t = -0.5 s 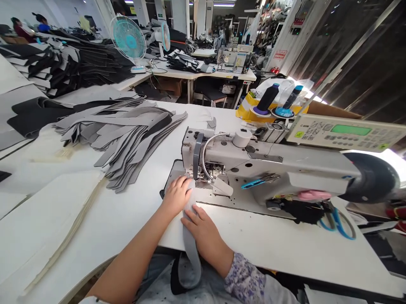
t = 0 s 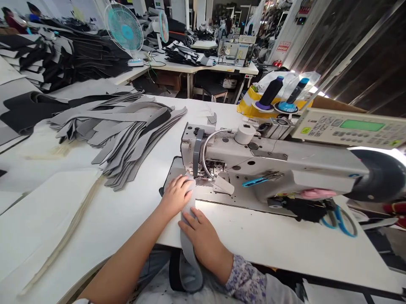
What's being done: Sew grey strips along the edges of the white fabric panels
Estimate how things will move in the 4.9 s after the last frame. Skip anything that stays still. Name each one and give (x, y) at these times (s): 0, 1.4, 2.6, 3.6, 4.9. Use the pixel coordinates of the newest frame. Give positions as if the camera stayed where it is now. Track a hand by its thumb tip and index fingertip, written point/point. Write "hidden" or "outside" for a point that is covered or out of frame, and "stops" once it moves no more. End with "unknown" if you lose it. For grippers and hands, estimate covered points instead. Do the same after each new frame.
grey fabric strip: (187, 243) (180, 241) (176, 234) (176, 250) (178, 245)
white fabric panel: (44, 220) (44, 220) (7, 230) (156, 242) (162, 230)
left hand: (189, 190)/(192, 182) (113, 186)/(117, 182) (39, 242)/(48, 238) (177, 224)/(186, 219) (182, 183)/(181, 184)
right hand: (190, 233)/(179, 222) (189, 225)/(176, 210) (177, 268)/(167, 269) (186, 220)/(183, 220) (187, 211)/(183, 211)

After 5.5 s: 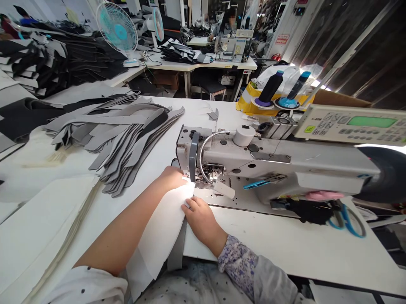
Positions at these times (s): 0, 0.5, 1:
white fabric panel: (161, 231) (151, 216) (150, 218)
right hand: (187, 209)/(183, 209) (188, 203)/(184, 202) (185, 243)/(183, 236)

